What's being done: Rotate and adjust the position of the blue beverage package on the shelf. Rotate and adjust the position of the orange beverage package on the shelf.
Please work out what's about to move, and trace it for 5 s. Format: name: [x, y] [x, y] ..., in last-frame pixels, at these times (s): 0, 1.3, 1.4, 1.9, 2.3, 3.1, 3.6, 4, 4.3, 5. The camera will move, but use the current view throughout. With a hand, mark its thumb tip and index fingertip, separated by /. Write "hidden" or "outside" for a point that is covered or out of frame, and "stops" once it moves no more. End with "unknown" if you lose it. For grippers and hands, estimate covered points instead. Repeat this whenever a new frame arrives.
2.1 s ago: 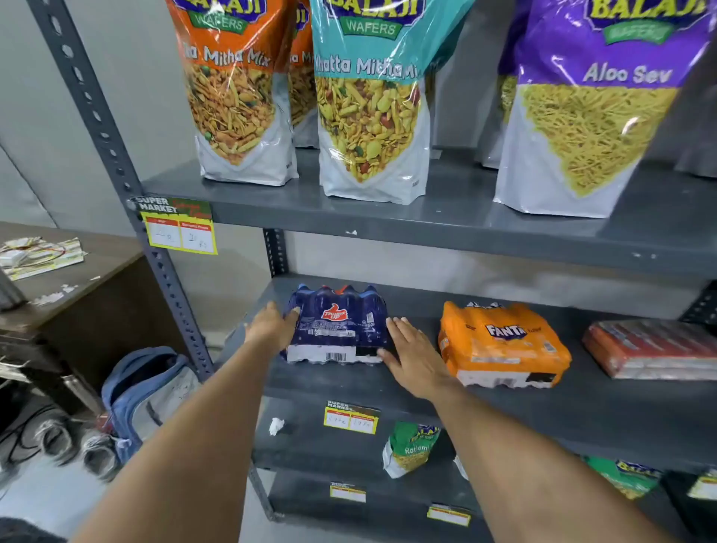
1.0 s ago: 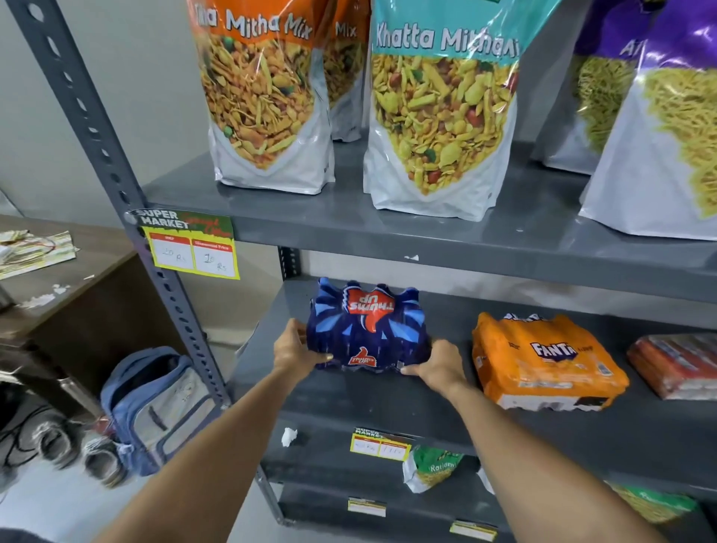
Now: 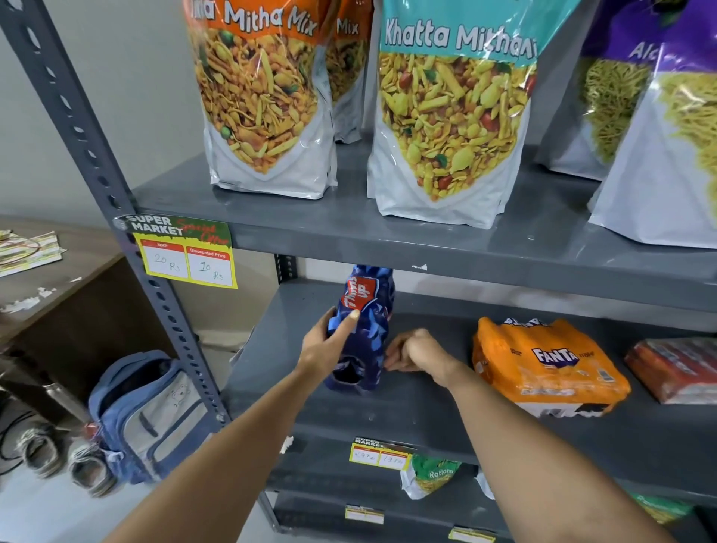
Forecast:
blue Thums Up bottle pack: [362, 329] [341, 350] [341, 350] [275, 345] stops
orange Fanta bottle pack: [549, 366] [549, 366] [549, 366] [549, 366] [554, 368] [555, 369] [574, 373] [553, 371] [542, 364] [554, 397]
left hand: [353, 315]/[349, 315] [302, 303]/[294, 306] [302, 307]/[296, 303] [468, 331]/[429, 343] [549, 373]/[516, 379] [517, 381]/[494, 395] [620, 361]/[548, 340] [555, 340]/[536, 336] [526, 323]/[493, 322] [521, 337]/[494, 333]
right hand: [412, 352]/[393, 352] [383, 357]/[391, 327] [412, 355]/[413, 329] [593, 358]/[593, 379] [598, 371]/[595, 373] [630, 423]/[610, 354] [648, 408]/[610, 396] [609, 329]/[604, 326] [601, 325]/[591, 330] [632, 386]/[644, 403]

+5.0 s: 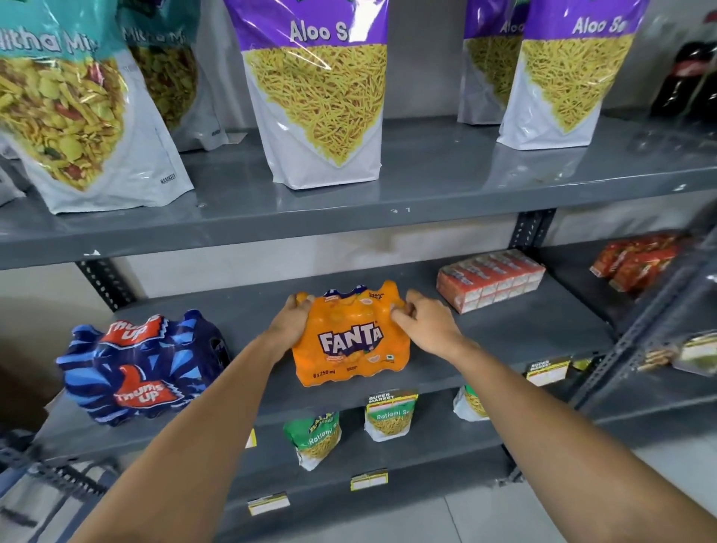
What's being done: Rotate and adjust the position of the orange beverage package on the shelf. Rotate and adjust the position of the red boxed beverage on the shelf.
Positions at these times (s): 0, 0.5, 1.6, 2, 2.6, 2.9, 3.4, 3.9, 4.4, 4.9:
red juice carton pack: [490, 280] [490, 279] [488, 286] [481, 286] [484, 295] [489, 294] [504, 307] [514, 315] stops
left hand: [311, 293]/[302, 296] [399, 274]/[361, 286] [473, 307]/[462, 293] [462, 268]/[454, 282] [501, 275]/[504, 263] [492, 268]/[471, 290] [483, 288]/[478, 303] [490, 294]/[479, 306] [493, 294]/[483, 307] [494, 296]/[483, 310]
right hand: [391, 305]/[408, 316] [474, 291]/[481, 282] [539, 298]/[544, 285] [567, 293]/[542, 282] [519, 248]/[518, 246] [526, 261]/[529, 249] [547, 281]/[555, 269] [562, 288]/[568, 276] stops

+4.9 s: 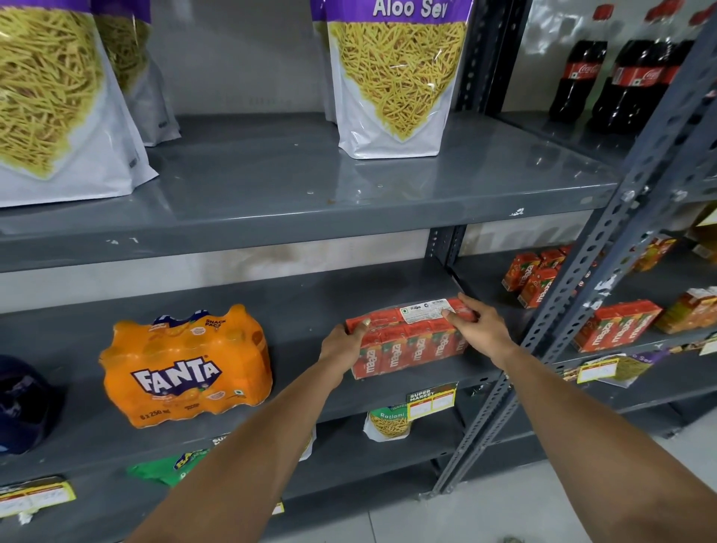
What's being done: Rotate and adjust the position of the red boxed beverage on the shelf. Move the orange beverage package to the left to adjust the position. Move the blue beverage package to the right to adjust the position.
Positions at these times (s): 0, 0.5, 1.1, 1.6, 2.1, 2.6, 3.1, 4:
blue Thums Up bottle pack: [22, 403] [22, 403] [22, 403] [22, 403] [22, 403] outside [41, 389] [61, 385]
orange Fanta bottle pack: [187, 366] [187, 366] [199, 369] [224, 368] [228, 365] [211, 369] stops
left hand: [366, 321]/[361, 335] [196, 315]/[200, 301] [147, 326]/[147, 359] [181, 324]/[186, 354] [77, 347]/[99, 342] outside outside outside
right hand: [444, 311]/[459, 296] [317, 336]/[310, 326] [247, 333]/[266, 354] [276, 332]/[295, 343] [245, 309]/[259, 301] outside outside/[3, 365] [23, 399]/[47, 353]

